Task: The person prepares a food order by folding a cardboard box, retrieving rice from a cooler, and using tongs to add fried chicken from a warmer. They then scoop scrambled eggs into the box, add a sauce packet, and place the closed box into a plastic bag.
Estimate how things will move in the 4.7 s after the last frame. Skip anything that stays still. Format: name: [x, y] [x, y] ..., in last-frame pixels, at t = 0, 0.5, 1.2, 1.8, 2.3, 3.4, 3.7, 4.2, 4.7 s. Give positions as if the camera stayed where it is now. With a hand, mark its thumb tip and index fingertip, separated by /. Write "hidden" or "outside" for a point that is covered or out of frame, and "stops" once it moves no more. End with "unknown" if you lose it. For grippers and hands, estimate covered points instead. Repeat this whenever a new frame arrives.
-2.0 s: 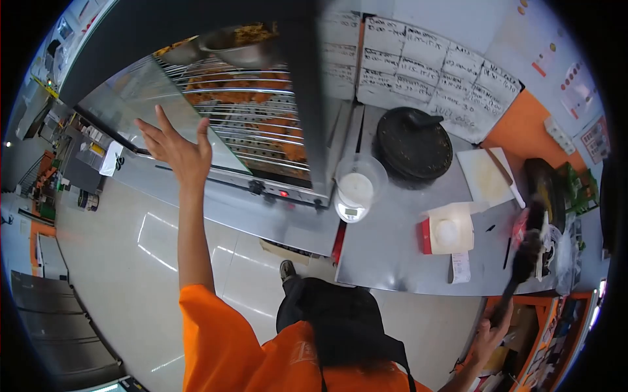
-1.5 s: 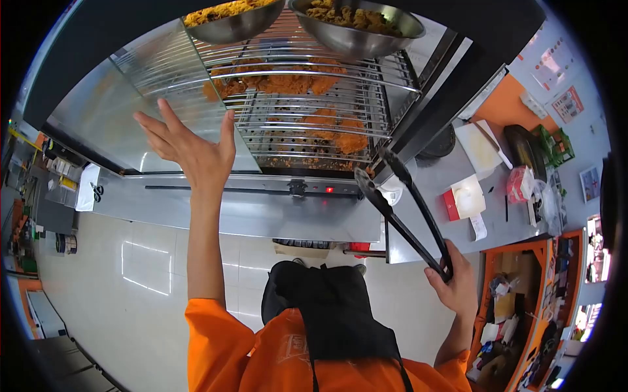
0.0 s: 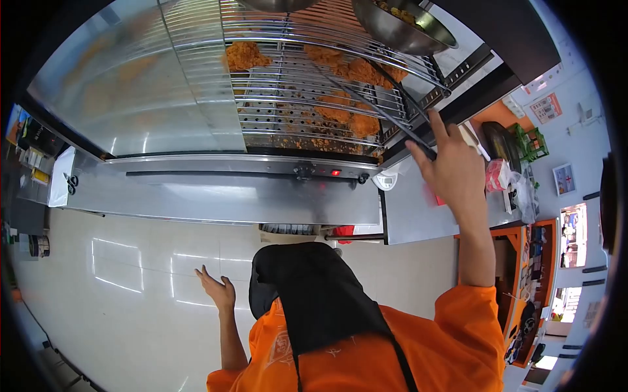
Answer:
black tongs: [381, 103] [294, 75] [312, 77] [302, 74] [346, 94] [439, 225] [463, 237] [481, 209] [475, 200]
sliding glass warmer door: [177, 83] [177, 83] [177, 83] [177, 83] [177, 83] [220, 89] [290, 84] [405, 117] [415, 127]
fried chicken piece: [246, 56] [246, 56] [246, 56] [275, 60] [269, 61] [407, 188] [445, 203] [472, 188] [464, 186]
left hand: [221, 279]/[201, 266] [231, 280]/[214, 265] [234, 273]/[220, 258] [238, 278]/[224, 263] [234, 271]/[219, 255] [284, 111]/[265, 52] [333, 116]/[354, 65] [404, 132]/[442, 100] [445, 206]/[439, 193]
right hand: [415, 145]/[435, 113] [309, 109]/[334, 81] [329, 120]/[354, 97] [318, 116]/[343, 102] [349, 91]/[342, 114] [457, 256]/[432, 259] [476, 266]/[453, 266] [484, 222]/[478, 228] [480, 223]/[481, 221]

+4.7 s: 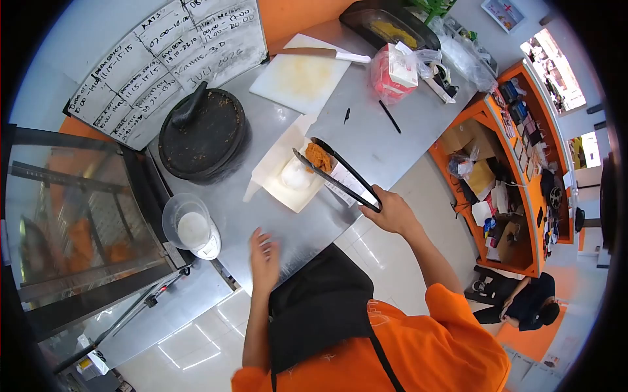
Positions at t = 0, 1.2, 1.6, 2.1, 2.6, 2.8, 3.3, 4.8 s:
black tongs: [339, 174] [281, 100] [177, 145] [201, 155] [201, 155] [201, 155] [201, 155] hidden
fried chicken piece: [317, 158] hidden [318, 160] [318, 160] [318, 160] [335, 147] [368, 124] [381, 109]
open cardboard meal box with rice: [294, 171] [294, 171] [294, 171] [294, 171] [298, 168] [319, 156] [354, 132] [367, 118]
paper order receipt: [344, 183] [344, 183] [344, 183] [344, 183] [343, 181] [361, 173] [395, 144] [386, 154]
red and white box in plastic bag: [394, 73] [394, 73] [394, 73] [394, 73] [394, 73] [394, 73] [394, 73] [408, 58]
left hand: [271, 244]/[256, 230] [293, 191]/[286, 190] [258, 246]/[255, 238] [265, 232]/[260, 222] [290, 197]/[273, 189] [313, 184]/[295, 176] [358, 153]/[337, 149] [415, 69]/[407, 75]
right hand: [363, 210]/[372, 195] [272, 105]/[271, 118] [200, 164]/[208, 146] [212, 202]/[209, 193] [353, 187]/[361, 170] [373, 170]/[375, 157] [417, 135]/[416, 130] [423, 67]/[416, 62]

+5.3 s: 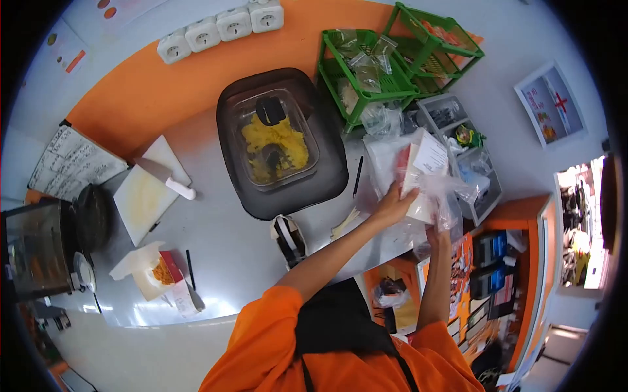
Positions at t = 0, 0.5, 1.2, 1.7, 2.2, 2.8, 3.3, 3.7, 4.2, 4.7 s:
black mesh food cover: [282, 142] [282, 142] [267, 129] [247, 122] [253, 130] [256, 134] [249, 78] [225, 57] [223, 60] [237, 52]
dark red sauce packet: hidden hidden hidden [300, 110] [327, 137] [340, 128] stops
left hand: [415, 190]/[405, 183] [235, 199]/[236, 197] [190, 180]/[194, 173] [174, 188]/[178, 177] [181, 190]/[186, 179] [186, 189]/[190, 179] [163, 142]/[171, 127] [133, 102]/[139, 86] [130, 117]/[154, 113] [138, 88]/[135, 69]
right hand: [430, 209]/[430, 196] [384, 215]/[389, 201] [345, 133]/[341, 130] [317, 119]/[319, 116] [340, 146]/[342, 152] [348, 130]/[347, 135] [267, 185]/[276, 174] [278, 179]/[279, 175] [279, 181]/[278, 174] [276, 176]/[273, 165]

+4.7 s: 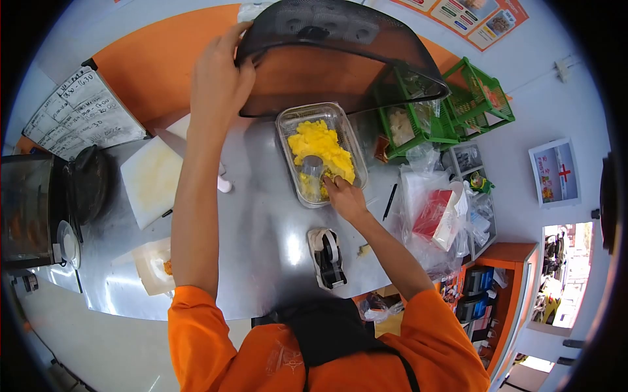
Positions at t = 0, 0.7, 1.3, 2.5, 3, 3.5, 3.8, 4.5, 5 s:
gray measuring scoop: [313, 167] [319, 167] [323, 175] [305, 157] [312, 180] [315, 169] [314, 160] [325, 184] [318, 188]
left hand: [241, 51]/[244, 26] [239, 35]/[235, 30] [284, 184]/[265, 171] [302, 205]/[296, 197] [301, 202]/[297, 194] [302, 204]/[297, 195] [302, 204]/[296, 195] [303, 203]/[296, 195] [310, 215]/[291, 192]
right hand: [329, 189]/[328, 177] [334, 199]/[333, 182] [339, 207]/[335, 189] [318, 174]/[322, 184] [326, 194]/[330, 193] [331, 200]/[325, 183] [324, 193]/[322, 184] [335, 208]/[336, 208] [344, 208]/[335, 200]

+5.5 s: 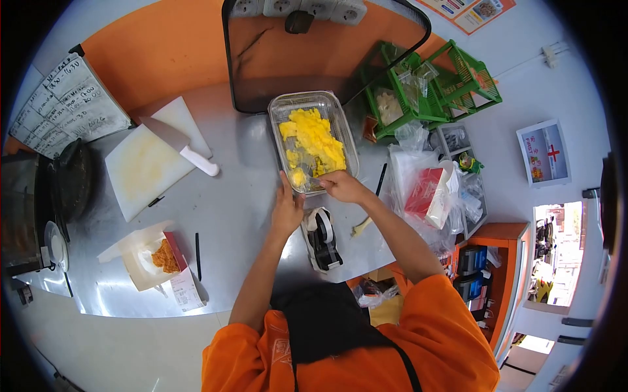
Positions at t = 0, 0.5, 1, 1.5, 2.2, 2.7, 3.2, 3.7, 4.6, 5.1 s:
gray measuring scoop: [299, 178] [301, 173] [311, 177] [312, 176] [326, 158] [176, 248] [147, 259] [145, 258] [140, 261] [144, 271]
portion of scrambled eggs: [298, 177] [300, 172] [310, 176] [311, 175] [325, 161] [170, 253] [141, 262] [141, 261] [136, 265] [148, 283]
left hand: [303, 196]/[281, 172] [304, 197]/[291, 172] [305, 195]/[297, 171] [304, 195]/[297, 171] [259, 265]/[248, 249] [220, 347]/[222, 339] [186, 315]/[163, 297] [188, 311]/[174, 299] [187, 309]/[176, 306] [185, 311]/[176, 305]
right hand: [321, 184]/[321, 188] [322, 177]/[321, 184] [335, 179]/[332, 186] [336, 181]/[333, 188] [349, 173]/[345, 176] [186, 260]/[190, 267] [152, 270]/[154, 276] [149, 269]/[151, 267] [146, 268]/[147, 267] [157, 286]/[151, 279]

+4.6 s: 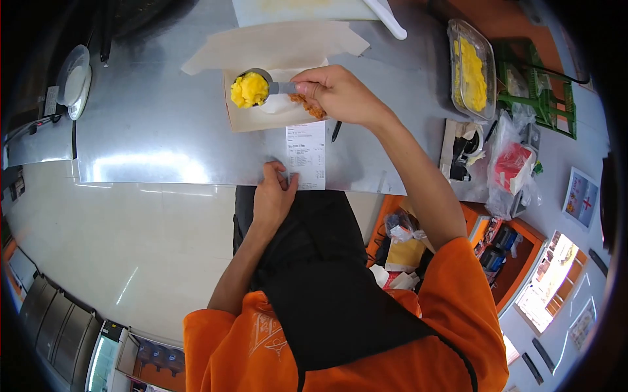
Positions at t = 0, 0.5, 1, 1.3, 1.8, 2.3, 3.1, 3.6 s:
gray measuring scoop: [253, 87] [248, 106] [253, 99] [480, 89] [473, 97] stops
portion of scrambled eggs: [249, 89] [251, 123] [253, 114] stops
small clear sauce packet: hidden hidden hidden hidden hidden [547, 88] [239, 90] [247, 80]
left hand: [296, 178]/[280, 170] [296, 179]/[280, 168] [289, 178]/[281, 166] [294, 178]/[281, 163] [309, 178]/[288, 168] [310, 209]/[294, 203] [230, 192]/[225, 182] [265, 212]/[265, 202]
right hand: [299, 88]/[291, 91] [292, 126]/[282, 112] [303, 114]/[295, 106] [494, 122]/[491, 115] [536, 107]/[531, 107] [549, 91]/[550, 92] [254, 93]/[251, 85] [387, 234]/[378, 217]

